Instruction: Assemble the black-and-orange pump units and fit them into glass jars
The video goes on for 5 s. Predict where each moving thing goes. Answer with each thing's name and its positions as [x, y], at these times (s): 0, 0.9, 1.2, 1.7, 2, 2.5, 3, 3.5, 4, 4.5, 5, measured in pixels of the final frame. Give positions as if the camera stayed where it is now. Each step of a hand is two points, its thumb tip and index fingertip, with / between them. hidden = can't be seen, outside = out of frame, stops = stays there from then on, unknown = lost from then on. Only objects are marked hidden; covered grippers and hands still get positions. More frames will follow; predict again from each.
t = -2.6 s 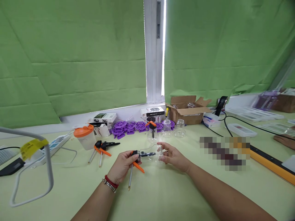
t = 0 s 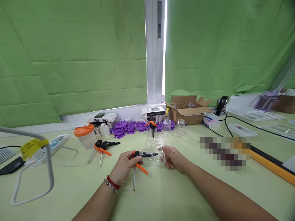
left hand: [142, 157]/[142, 157] [137, 155]/[139, 154] [136, 154]/[138, 155] [136, 153]/[138, 157] [138, 155]/[139, 157] [139, 154]/[141, 157] [138, 153]/[139, 156] [139, 154]/[140, 158] [140, 154]/[141, 158] [137, 151]/[138, 156] [137, 151]/[138, 158]
right hand: [163, 147]/[160, 153] [161, 164]/[157, 142] [161, 164]/[157, 144] [160, 165]/[157, 144] [160, 159]/[157, 144] [166, 146]/[157, 152] [161, 163]/[158, 141] [162, 153]/[157, 146] [164, 146]/[157, 155] [161, 165]/[157, 143] [159, 166]/[156, 144]

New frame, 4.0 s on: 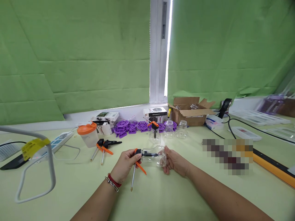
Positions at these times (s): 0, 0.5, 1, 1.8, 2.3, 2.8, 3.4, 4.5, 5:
black-and-orange pump unit: [140, 155] [138, 154] [138, 155] [138, 155] [138, 155] [138, 156] [137, 152] [137, 128] [139, 129]
clear glass jar: [156, 155] [155, 153] [155, 154] [154, 155] [154, 155] [154, 155] [153, 155] [139, 141] [139, 140]
black-and-orange pump unit: [106, 145] [106, 145] [106, 145] [106, 145] [106, 145] [106, 145] [106, 145] [106, 146] [113, 151]
left hand: [143, 154]/[143, 158] [139, 151]/[140, 156] [139, 151]/[140, 158] [140, 152]/[141, 159] [140, 153]/[141, 158] [140, 153]/[141, 159] [139, 153]/[139, 153] [108, 152]/[106, 150] [116, 155]/[114, 154]
right hand: [166, 146]/[159, 155] [163, 165]/[159, 143] [161, 166]/[159, 145] [161, 164]/[158, 145] [162, 165]/[158, 146] [162, 164]/[158, 146] [159, 168]/[159, 149] [136, 145]/[144, 136] [136, 145]/[144, 135]

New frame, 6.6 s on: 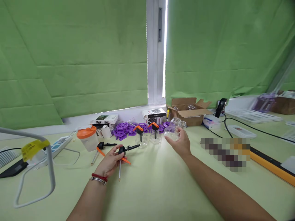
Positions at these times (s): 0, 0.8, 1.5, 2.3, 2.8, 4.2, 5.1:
black-and-orange pump unit: [123, 152] [128, 151] [138, 156] [139, 158] [139, 158] [138, 158] [136, 157]
clear glass jar: [173, 130] [163, 148] [157, 156] [156, 157] [155, 156] [154, 155] [152, 156]
left hand: [126, 153]/[123, 146] [129, 149]/[129, 145] [140, 156]/[140, 152] [142, 157]/[142, 156] [141, 157]/[142, 158] [140, 157]/[141, 156] [139, 156]/[140, 156]
right hand: [167, 137]/[176, 128] [167, 158]/[162, 141] [160, 167]/[156, 148] [160, 170]/[154, 150] [159, 169]/[157, 146] [159, 154]/[156, 147] [159, 157]/[155, 145]

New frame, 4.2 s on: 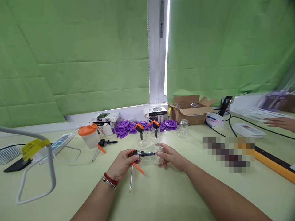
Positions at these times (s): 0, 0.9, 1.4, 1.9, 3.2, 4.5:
right hand: [159, 153]/[156, 145] [159, 156]/[156, 144] [161, 151]/[156, 147] [160, 153]/[155, 146] [160, 148]/[156, 148] [162, 146]/[158, 158]

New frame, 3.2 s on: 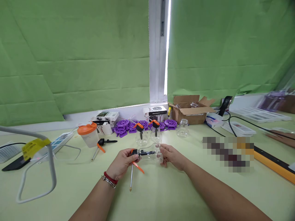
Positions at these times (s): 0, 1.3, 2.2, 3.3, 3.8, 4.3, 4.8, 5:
right hand: [160, 148]/[156, 148] [162, 145]/[157, 157] [160, 148]/[155, 147] [158, 162]/[156, 141] [158, 157]/[156, 141] [164, 144]/[156, 152] [160, 156]/[156, 140] [160, 151]/[155, 145]

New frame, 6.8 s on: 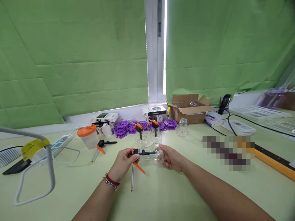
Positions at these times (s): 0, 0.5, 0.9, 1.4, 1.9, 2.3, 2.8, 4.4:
black-and-orange pump unit: [137, 154] [137, 154] [138, 157] [164, 124] [175, 124] [168, 124] stops
clear glass jar: [153, 153] [154, 153] [157, 166] [169, 141] [172, 138] [168, 135] stops
black-and-orange pump unit: [100, 145] [100, 145] [100, 145] [100, 145] [100, 145] [101, 148] [109, 150] [116, 150]
clear glass jar: [183, 128] [183, 128] [183, 128] [183, 128] [183, 128] [183, 128] [183, 128] [186, 117]
left hand: [140, 154]/[140, 156] [140, 154]/[140, 155] [141, 159]/[142, 157] [117, 144]/[115, 145] [106, 151]/[105, 148] [106, 154]/[106, 152] [109, 161]/[112, 159] [123, 148]/[117, 144]
right hand: [160, 144]/[157, 151] [160, 144]/[157, 153] [161, 169]/[152, 152] [170, 147]/[167, 134] [168, 137]/[176, 131] [164, 137]/[173, 130] [162, 136]/[171, 129] [178, 127]/[191, 120]

